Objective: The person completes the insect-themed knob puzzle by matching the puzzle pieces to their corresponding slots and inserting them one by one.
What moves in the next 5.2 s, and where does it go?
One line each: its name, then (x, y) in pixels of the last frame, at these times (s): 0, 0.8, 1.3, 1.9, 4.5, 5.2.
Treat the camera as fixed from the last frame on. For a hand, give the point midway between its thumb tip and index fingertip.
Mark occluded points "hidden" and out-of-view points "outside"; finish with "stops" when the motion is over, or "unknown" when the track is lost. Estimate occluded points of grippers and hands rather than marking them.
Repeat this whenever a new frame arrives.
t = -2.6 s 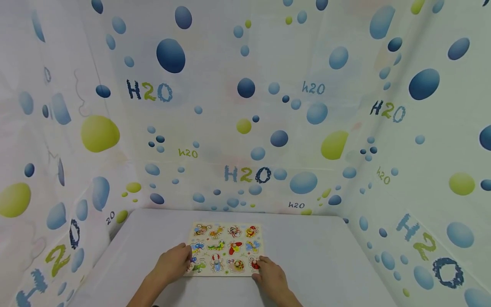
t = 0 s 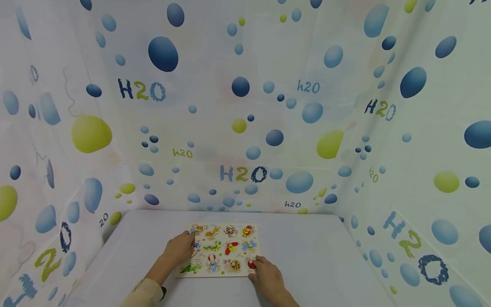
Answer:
green grasshopper puzzle piece: hidden hidden hidden hidden (186, 306) (183, 281)
left hand: (187, 247) (188, 247) (189, 249) (189, 254) outside (173, 281)

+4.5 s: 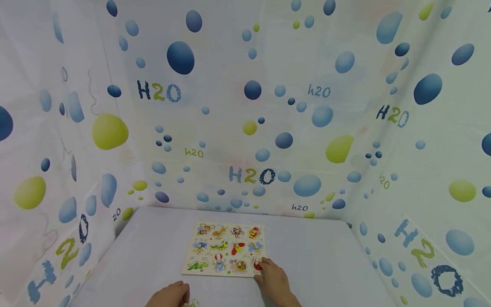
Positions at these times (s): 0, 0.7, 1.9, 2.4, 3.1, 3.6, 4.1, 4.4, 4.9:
green grasshopper puzzle piece: (192, 303) (190, 277) (199, 265) stops
left hand: (183, 306) (180, 276) (189, 263) (191, 262) stops

